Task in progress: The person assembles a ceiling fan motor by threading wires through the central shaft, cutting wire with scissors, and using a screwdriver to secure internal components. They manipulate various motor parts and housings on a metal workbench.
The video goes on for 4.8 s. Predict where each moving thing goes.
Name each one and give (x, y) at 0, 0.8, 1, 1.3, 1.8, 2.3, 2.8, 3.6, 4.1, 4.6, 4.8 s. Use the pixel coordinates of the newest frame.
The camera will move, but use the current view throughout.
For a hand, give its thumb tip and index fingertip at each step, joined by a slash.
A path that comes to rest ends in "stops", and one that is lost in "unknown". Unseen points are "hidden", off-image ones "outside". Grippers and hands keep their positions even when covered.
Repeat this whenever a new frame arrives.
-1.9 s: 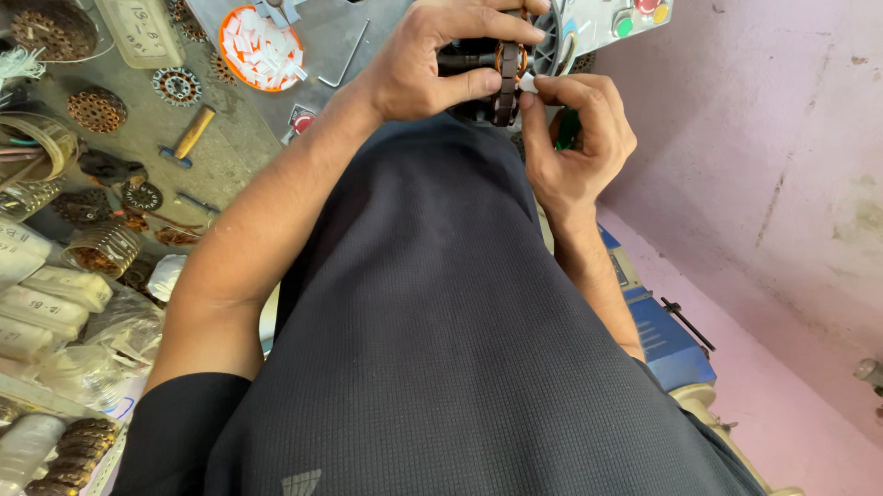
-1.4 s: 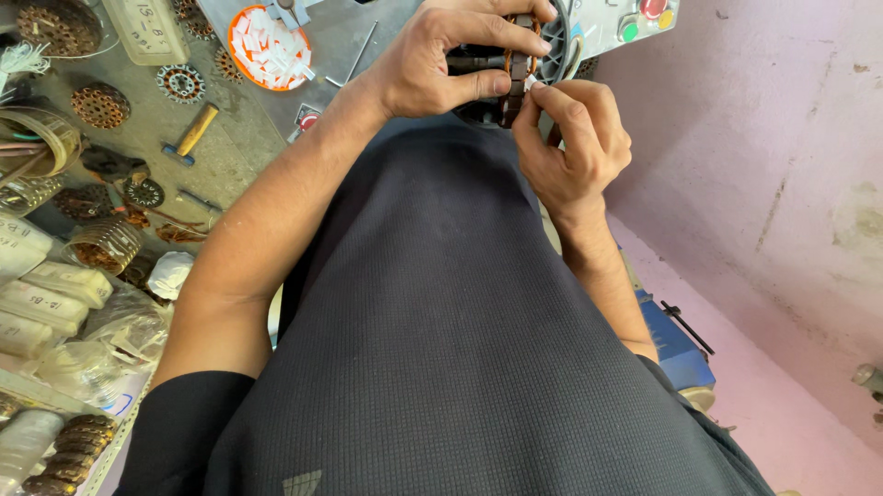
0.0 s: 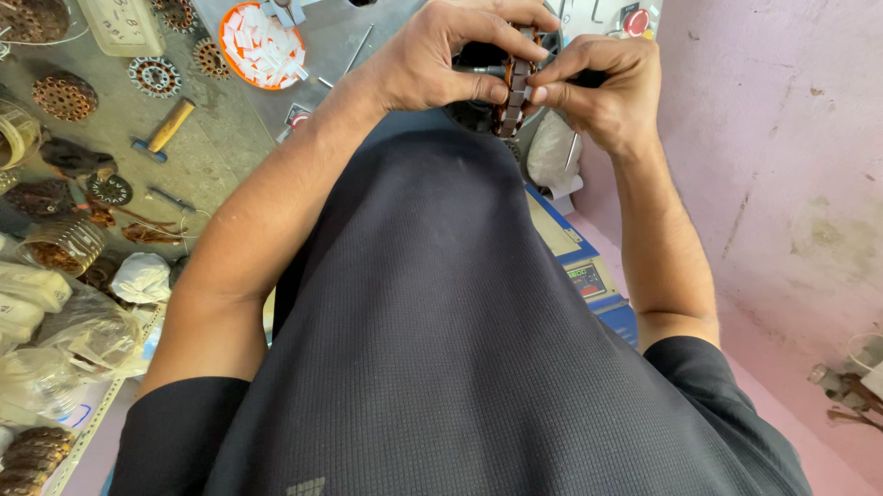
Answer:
copper-wound stator with shaft: (517, 83) (512, 76) (520, 73) (529, 62) (536, 61) (543, 65) (542, 72) (537, 73) (539, 56) stops
green-handled screwdriver: (585, 83) (585, 104) (613, 88) (643, 82) (597, 126) (604, 64) (640, 49) (609, 76) (662, 123) (619, 144) (591, 149)
left hand: (505, 105)/(536, 52) (492, 88)/(530, 45) (493, 93)/(536, 13) (518, 131)/outside (503, 62)/(538, 5) (515, 66)/(540, 21) (520, 64)/(547, 35) (522, 67)/(542, 35) (336, 73)/(320, 63) (299, 68)/(289, 65) (291, 65)/(280, 58)
right hand: (531, 90)/(543, 82) (560, 83)/(586, 38) (619, 75)/(654, 34) (630, 75)/(686, 52) (561, 102)/(629, 143) (572, 67)/(645, 64) (593, 42)/(718, 11) (577, 63)/(651, 51) (746, 59)/(707, 67) (654, 159)/(639, 185) (653, 155)/(611, 180)

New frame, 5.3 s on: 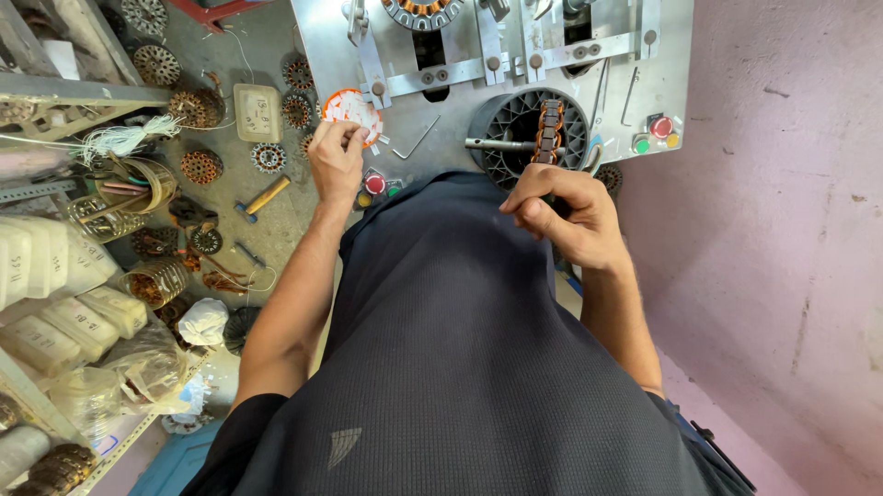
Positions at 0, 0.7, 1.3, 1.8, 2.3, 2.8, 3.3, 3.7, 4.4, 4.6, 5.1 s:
copper-wound stator with shaft: (548, 138) (548, 138) (548, 138) (548, 138) (548, 138) (557, 149) (555, 149) (547, 149) (548, 152) (548, 151) (543, 161)
green-handled screwdriver: (545, 207) (521, 167) (540, 187) (570, 205) (586, 203) (594, 192) (583, 186) (584, 181) (599, 155) stops
small white insulation strip: hidden (485, 145) (501, 174) (524, 184) (555, 170) (568, 156) (562, 154) (558, 157) (559, 160) (560, 160) (557, 170)
left hand: (364, 130)/(358, 128) (479, 146)/(472, 149) (493, 175)/(492, 167) (519, 188)/(522, 174) (545, 170)/(549, 159) (541, 145)/(575, 121) (546, 150)/(568, 134) (544, 157)/(564, 138) (546, 158)/(564, 138) (544, 157)/(564, 137) (536, 183)/(566, 137)
right hand: (527, 203)/(514, 209) (486, 152)/(495, 144) (512, 177)/(518, 169) (531, 187)/(540, 178) (560, 173)/(569, 168) (571, 161)/(580, 156) (566, 161)/(570, 157) (569, 163)/(570, 157) (566, 160)/(571, 149) (564, 166)/(572, 158) (558, 168)/(568, 159)

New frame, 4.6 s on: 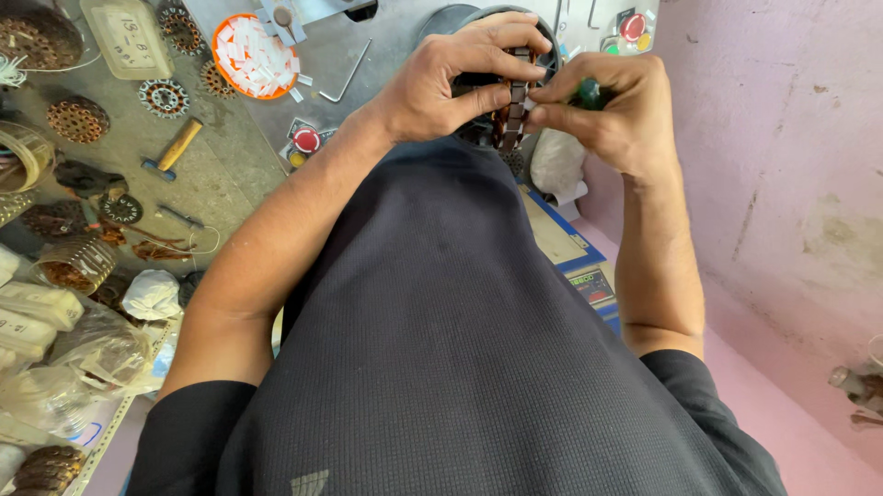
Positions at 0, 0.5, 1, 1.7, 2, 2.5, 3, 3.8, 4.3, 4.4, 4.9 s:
copper-wound stator with shaft: (516, 98) (509, 113) (508, 114) (515, 102) (525, 98) (534, 94) (522, 90) (521, 98) stops
green-handled screwdriver: (588, 94) (584, 91) (579, 102) (627, 94) (613, 139) (574, 148) (641, 104) (627, 42) (682, 103) (707, 92) (602, 87)
left hand: (510, 100)/(534, 73) (504, 135)/(536, 73) (503, 129)/(533, 70) (510, 160)/(539, 24) (514, 151)/(547, 26) (508, 97)/(537, 36) (499, 83)/(529, 41) (516, 104)/(532, 64) (492, 95)/(487, 62) (409, 73)/(401, 68) (311, 110)/(302, 93)
right hand: (536, 110)/(545, 100) (527, 111)/(539, 99) (523, 113)/(546, 84) (603, 91)/(689, 64) (566, 120)/(680, 130) (548, 115)/(600, 164) (587, 85)/(689, 86) (583, 59)/outside (626, 68)/(737, 55) (651, 70)/(773, 49) (568, 96)/(636, 22)

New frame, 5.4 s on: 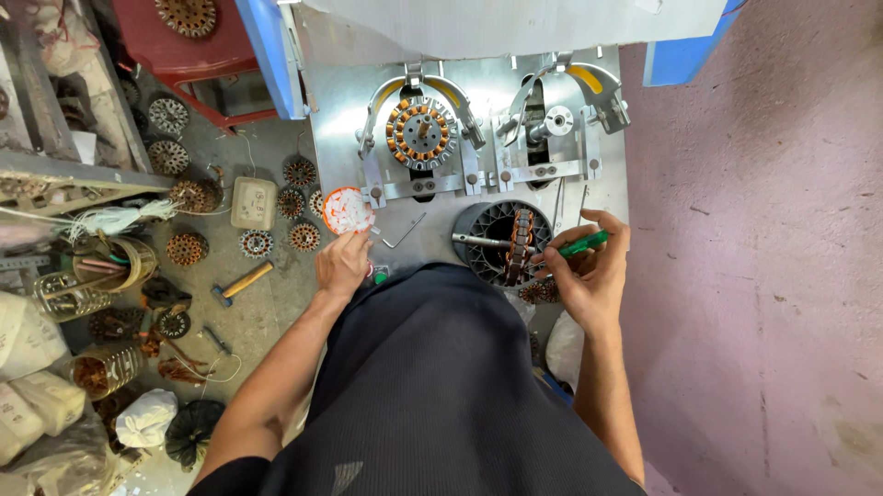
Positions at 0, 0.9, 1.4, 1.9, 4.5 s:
green-handled screwdriver: (573, 248) (525, 278) (528, 283) (554, 288) (577, 287)
small white insulation strip: hidden (479, 259) (487, 262) (516, 266) (549, 270)
left hand: (369, 244)/(367, 236) (476, 257)/(474, 251) (483, 264)/(480, 256) (411, 187)/(393, 190) (373, 80)/(364, 83)
right hand: (549, 247)/(587, 210) (486, 265)/(490, 254) (496, 263)/(500, 255) (529, 266)/(536, 261) (556, 274)/(561, 271)

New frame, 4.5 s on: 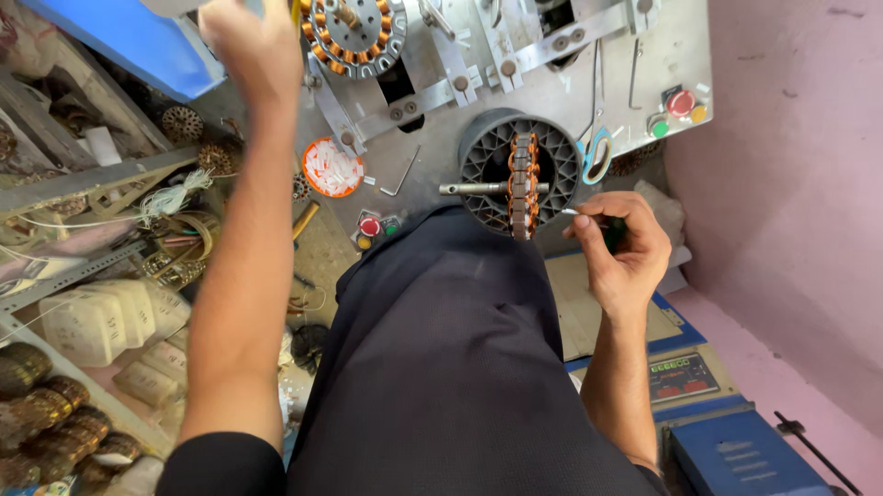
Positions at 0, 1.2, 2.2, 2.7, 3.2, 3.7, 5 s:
copper-wound stator with shaft: (523, 186) (523, 186) (523, 186) (523, 186) (523, 186) (523, 210) (536, 212)
green-handled screwdriver: (611, 233) (605, 268) (526, 328) (542, 305) (543, 312) (566, 272) (586, 225)
small white insulation strip: (570, 212) (555, 245) (480, 304) (488, 301) (503, 292) (529, 235) (532, 224)
left hand: outside (375, 234)/(356, 220) (473, 307)/(466, 299) (477, 320)/(479, 308) (493, 291)/(491, 285) (494, 233)/(522, 187) (512, 226)/(529, 198)
right hand: (580, 215)/(586, 214) (563, 245)/(569, 243) (492, 304)/(493, 305) (504, 289)/(509, 280) (510, 287)/(515, 289) (535, 241)/(544, 240) (540, 232)/(544, 221)

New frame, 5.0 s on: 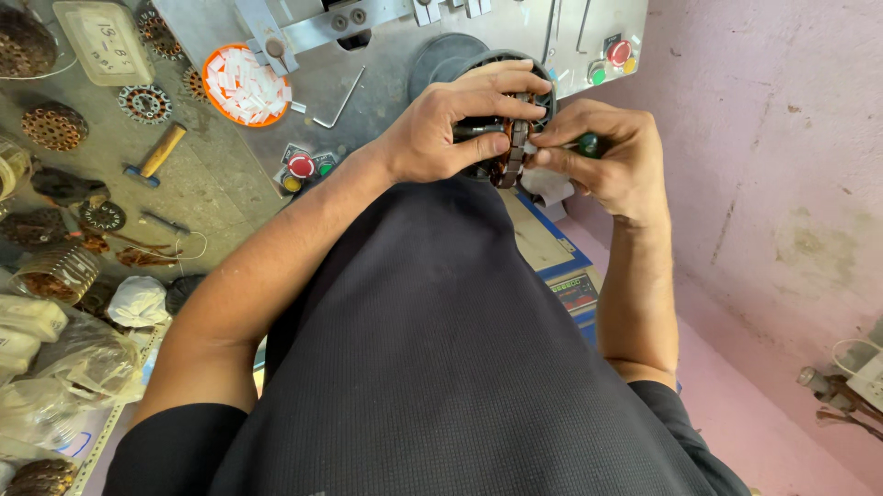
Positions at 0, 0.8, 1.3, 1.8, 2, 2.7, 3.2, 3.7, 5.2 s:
copper-wound stator with shaft: (517, 139) (515, 151) (520, 146) (526, 129) (532, 129) (532, 137) (539, 129) (541, 140) (539, 153)
green-handled screwdriver: (588, 145) (580, 129) (604, 139) (622, 201) (588, 204) (586, 185) (646, 149) (611, 125) (539, 234)
left hand: (511, 147)/(536, 114) (507, 173)/(536, 120) (516, 203)/(563, 78) (516, 177)/(560, 93) (512, 134)/(556, 86) (518, 144)/(540, 110) (519, 130)/(552, 104) (524, 138)/(549, 112) (426, 192)/(428, 180)
right hand: (537, 155)/(544, 141) (527, 154)/(546, 138) (615, 133)/(642, 99) (582, 180)/(688, 212) (561, 176)/(641, 228) (559, 161)/(616, 207) (607, 140)/(685, 152) (579, 125)/(641, 116) (484, 219)/(492, 193)

